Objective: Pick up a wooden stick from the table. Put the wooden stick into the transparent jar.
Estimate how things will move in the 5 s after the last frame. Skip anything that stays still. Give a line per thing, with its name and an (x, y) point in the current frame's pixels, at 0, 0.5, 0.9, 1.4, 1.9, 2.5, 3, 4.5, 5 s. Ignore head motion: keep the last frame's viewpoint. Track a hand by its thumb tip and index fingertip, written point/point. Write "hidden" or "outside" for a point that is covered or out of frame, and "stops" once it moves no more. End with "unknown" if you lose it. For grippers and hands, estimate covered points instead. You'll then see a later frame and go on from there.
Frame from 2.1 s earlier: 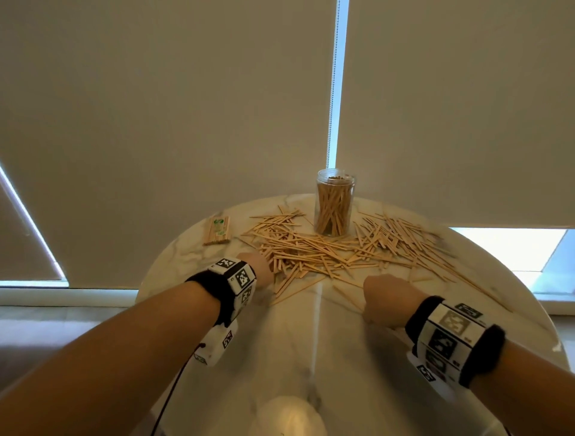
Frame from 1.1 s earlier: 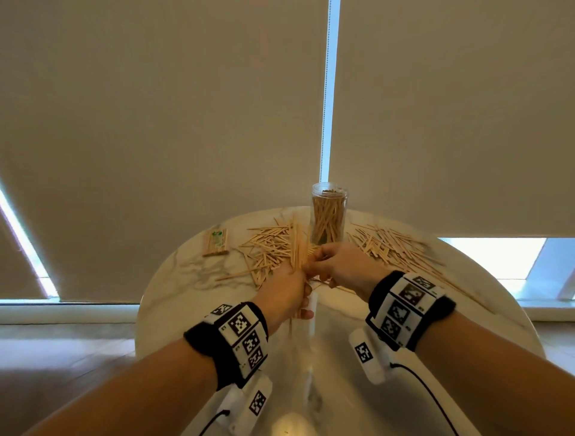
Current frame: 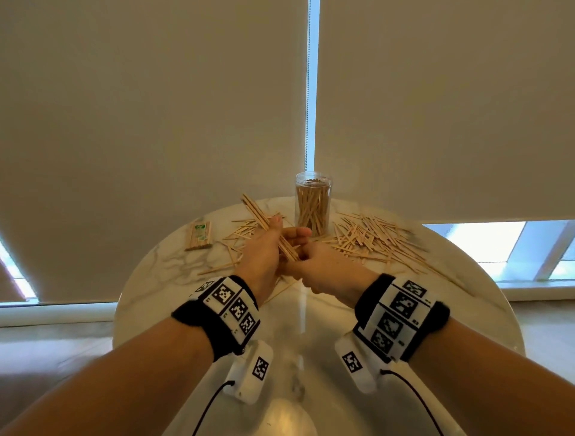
bundle of wooden sticks: (274, 232) (288, 244) (305, 250) (307, 202) (309, 173) (313, 183) (313, 189) hidden hidden
left hand: (278, 217)/(308, 235) (268, 187)/(281, 202) (301, 218)/(289, 246) (295, 174)/(297, 198) (317, 190)/(289, 166) (319, 198)/(300, 174) (318, 197)/(299, 174) (317, 201)/(299, 175) (295, 218)/(274, 211)
right hand: (281, 269)/(284, 269) (296, 266)/(311, 283) (297, 262)/(310, 270) (319, 193)/(333, 221) (307, 166)/(328, 169) (309, 176)/(317, 172) (313, 178)/(312, 176) (304, 174)/(309, 179) (310, 189)/(312, 196)

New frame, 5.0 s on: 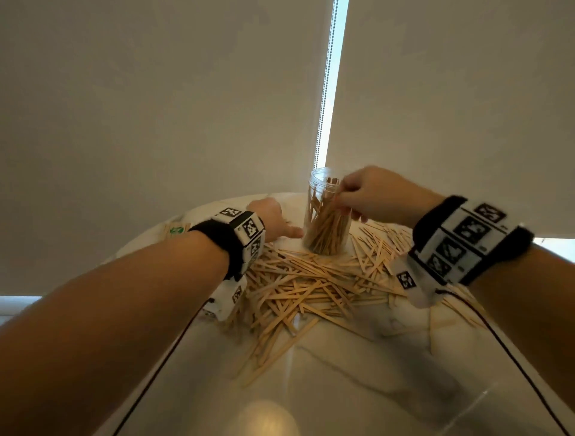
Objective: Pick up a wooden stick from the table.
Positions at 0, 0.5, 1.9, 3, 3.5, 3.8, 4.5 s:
bundle of wooden sticks: hidden (281, 292) (279, 274) (266, 264) (268, 266) (267, 260) (314, 260)
left hand: (306, 233)/(276, 218) (273, 284)/(223, 285) (266, 287)/(268, 295) (287, 254)/(289, 262) (281, 259)/(291, 269) (280, 260)/(289, 268) (340, 264)/(338, 271)
right hand: (334, 197)/(335, 207) (316, 333)/(334, 298) (315, 290)/(314, 304) (294, 288)/(297, 293) (290, 308)/(291, 305) (337, 234)/(319, 236) (341, 198)/(339, 201)

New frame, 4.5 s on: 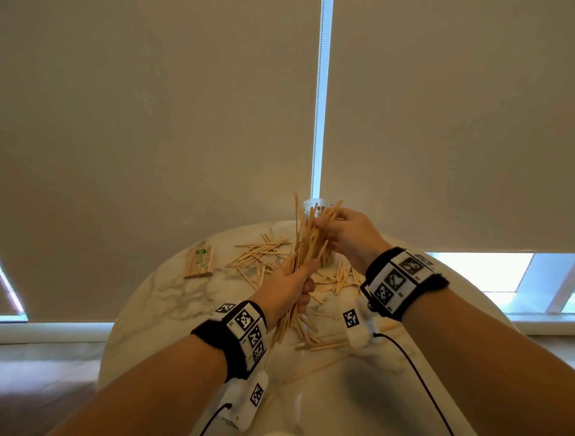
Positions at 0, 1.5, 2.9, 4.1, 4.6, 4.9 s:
bundle of wooden sticks: (303, 261) (312, 249) (320, 247) (275, 238) (290, 254) (302, 254)
left hand: (319, 261)/(318, 266) (323, 268)/(326, 266) (337, 243)/(337, 250) (280, 201)/(278, 214) (302, 236)/(307, 242) (325, 254)/(319, 265)
right hand: (318, 218)/(318, 220) (296, 249)/(315, 209) (321, 201)/(311, 219) (296, 311)/(292, 302) (305, 250)/(298, 254) (343, 177)/(343, 170)

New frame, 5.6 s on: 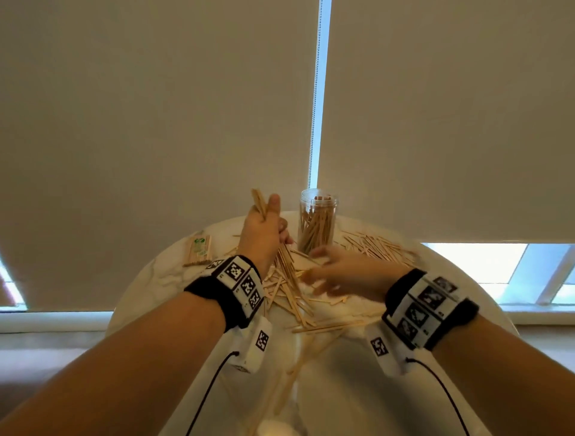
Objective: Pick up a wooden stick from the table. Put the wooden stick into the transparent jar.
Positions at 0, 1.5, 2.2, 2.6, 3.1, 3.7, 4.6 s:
bundle of wooden sticks: (279, 246) (308, 245) (310, 229) (323, 190) (325, 194) (317, 206) (318, 208)
left hand: (277, 194)/(279, 209) (294, 217)/(295, 238) (298, 198)/(309, 234) (325, 210)/(296, 187) (331, 217)/(306, 187) (329, 220)/(305, 190) (326, 222)/(305, 189)
right hand: (299, 280)/(304, 262) (315, 246)/(324, 245) (318, 221)/(342, 244) (320, 182)/(350, 178) (321, 193)/(341, 180) (308, 199)/(316, 190) (314, 195)/(315, 195)

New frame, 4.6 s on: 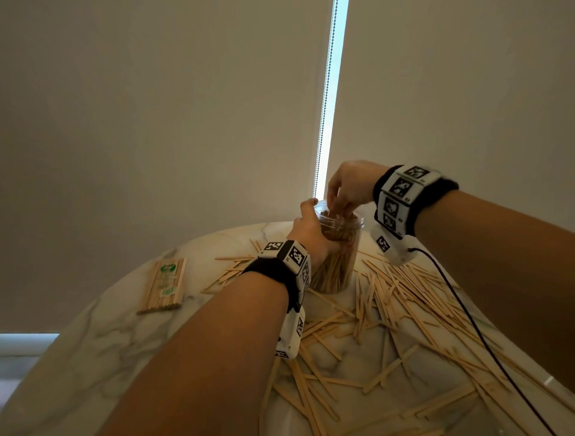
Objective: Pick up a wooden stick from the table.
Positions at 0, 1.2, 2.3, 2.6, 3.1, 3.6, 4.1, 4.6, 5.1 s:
bundle of wooden sticks: hidden outside (396, 415) (412, 402) (289, 380) hidden hidden hidden hidden
left hand: (348, 249)/(316, 200) outside outside (285, 377)/(284, 398) (265, 307)/(290, 350) (283, 361)/(239, 360) (267, 368)/(248, 356) (283, 381)/(242, 365) (270, 378)/(260, 363)
right hand: (330, 210)/(331, 209) outside outside (408, 398)/(409, 403) (317, 420)/(321, 420) outside (289, 428)/(325, 398) (323, 378)/(324, 362) (352, 393)/(349, 381)

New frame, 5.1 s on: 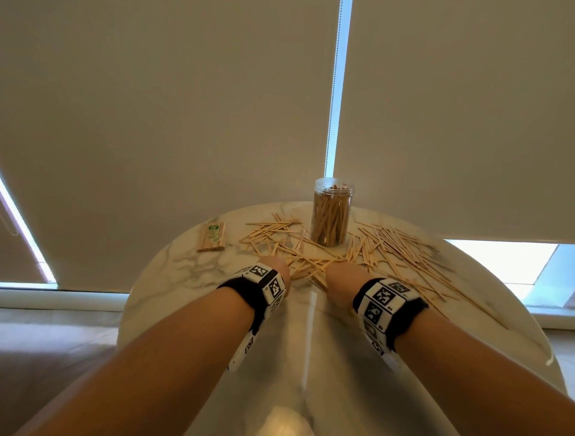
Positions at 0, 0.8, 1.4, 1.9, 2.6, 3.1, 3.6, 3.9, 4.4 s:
bundle of wooden sticks: hidden (331, 262) (316, 208) (302, 209) (302, 187) (347, 220) (323, 224) (305, 208) (307, 202)
left hand: (283, 280)/(277, 276) (284, 260)/(287, 266) (315, 197)/(326, 208) (300, 191)/(310, 197) (309, 176)/(313, 185) (361, 230)/(348, 239) (314, 167)/(333, 199) (288, 168)/(297, 192) (287, 173)/(294, 181)
right hand: (332, 287)/(333, 286) (329, 264)/(324, 269) (318, 216)/(322, 216) (315, 211)/(308, 210) (307, 232)/(304, 233) (346, 182)/(333, 184) (331, 190)/(335, 190) (304, 238)/(309, 240) (318, 194)/(317, 228)

